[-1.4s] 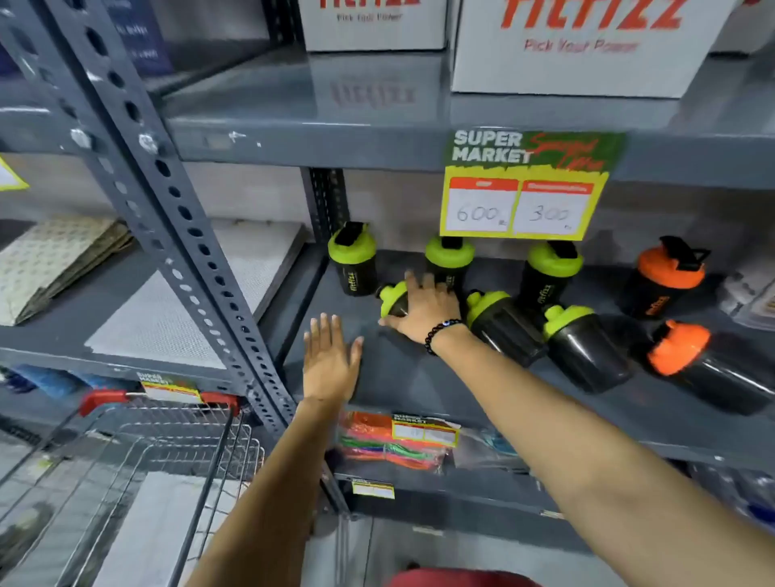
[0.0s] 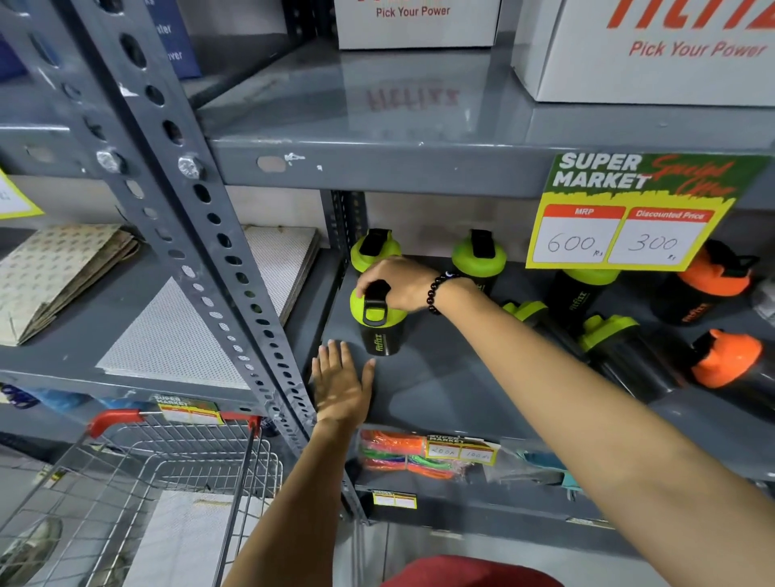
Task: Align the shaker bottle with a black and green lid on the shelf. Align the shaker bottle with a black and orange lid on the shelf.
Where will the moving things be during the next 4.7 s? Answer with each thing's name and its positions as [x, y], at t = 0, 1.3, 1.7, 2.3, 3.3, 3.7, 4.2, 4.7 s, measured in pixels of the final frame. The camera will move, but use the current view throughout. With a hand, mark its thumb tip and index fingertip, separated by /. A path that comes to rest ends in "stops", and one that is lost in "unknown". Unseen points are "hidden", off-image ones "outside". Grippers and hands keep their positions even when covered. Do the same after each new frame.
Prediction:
black shaker bottle with green lid: [541, 327] [537, 336] [493, 315] [505, 327] [487, 323] stops
left hand: [368, 358]/[341, 340] [387, 355]/[348, 339] [386, 357]/[351, 340] [385, 357]/[351, 341] [415, 374]/[374, 356] [445, 379]/[421, 356] [463, 374]/[436, 346] [482, 370]/[441, 345]
right hand: [393, 295]/[358, 297] [508, 349]/[538, 309] [488, 329]/[511, 285] [494, 296]/[511, 272] [476, 300]/[500, 279] [498, 314]/[481, 279] [502, 319]/[484, 277] [599, 351]/[628, 317]

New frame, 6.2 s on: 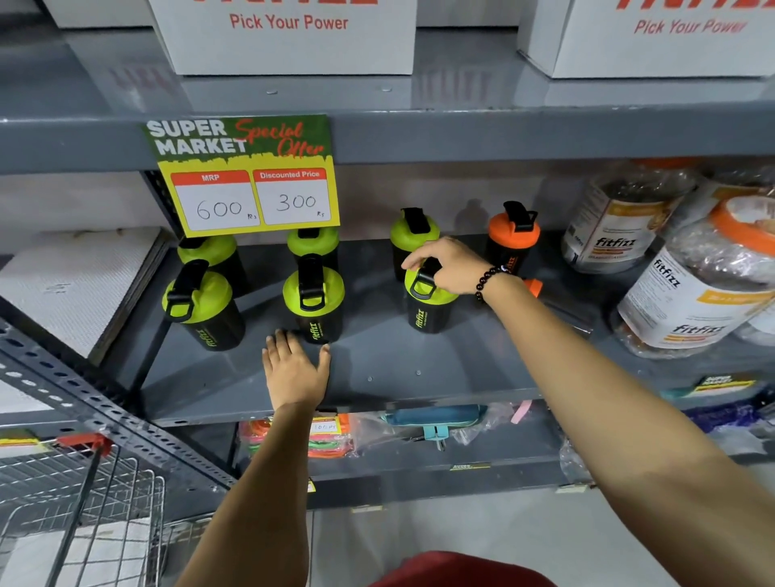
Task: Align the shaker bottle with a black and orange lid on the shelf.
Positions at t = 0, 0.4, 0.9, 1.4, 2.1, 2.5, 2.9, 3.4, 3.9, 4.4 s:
black shaker bottle with orange lid: [557, 307] [557, 307] [557, 307] [557, 307] [535, 283] [538, 291] [538, 291] [541, 288] [532, 287] [529, 287]
left hand: [322, 344]/[285, 329] [322, 347]/[285, 332] [361, 362]/[336, 349] [406, 336]/[380, 314] [414, 337]/[388, 315] [414, 337]/[388, 316] [413, 337]/[388, 314] [413, 336]/[389, 314] [391, 310]/[377, 297] [464, 298]/[424, 246]
right hand: [447, 276]/[404, 269] [412, 268]/[454, 257] [416, 279]/[433, 270] [468, 255]/[492, 248] [516, 280]/[554, 254] [525, 266]/[569, 251] [549, 269]/[531, 249] [535, 271]/[556, 249] [534, 275]/[550, 236] [526, 285]/[560, 241]

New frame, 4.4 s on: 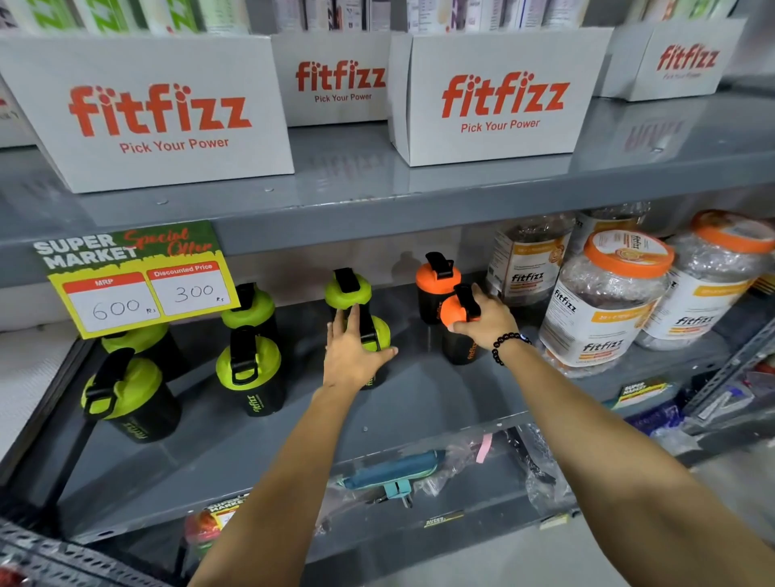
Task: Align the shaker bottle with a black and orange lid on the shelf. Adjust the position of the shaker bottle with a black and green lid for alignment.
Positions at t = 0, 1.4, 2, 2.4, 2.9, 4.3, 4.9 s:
black shaker bottle with green lid: [133, 399] [133, 399] [147, 398] [145, 399] [144, 406] [138, 414] [137, 415]
black shaker bottle with orange lid: [460, 327] [478, 330] stops
left hand: [395, 348]/[354, 304] [337, 311]/[307, 290] [152, 391]/[103, 347] [148, 402]/[110, 353] [145, 411]/[101, 360] [139, 419]/[88, 370] [139, 421]/[83, 370]
right hand: [451, 327]/[475, 284] [397, 291]/[419, 260] [216, 378]/[240, 322] [229, 375]/[231, 337] [233, 386]/[211, 352] [215, 398]/[229, 338] [209, 398]/[229, 334]

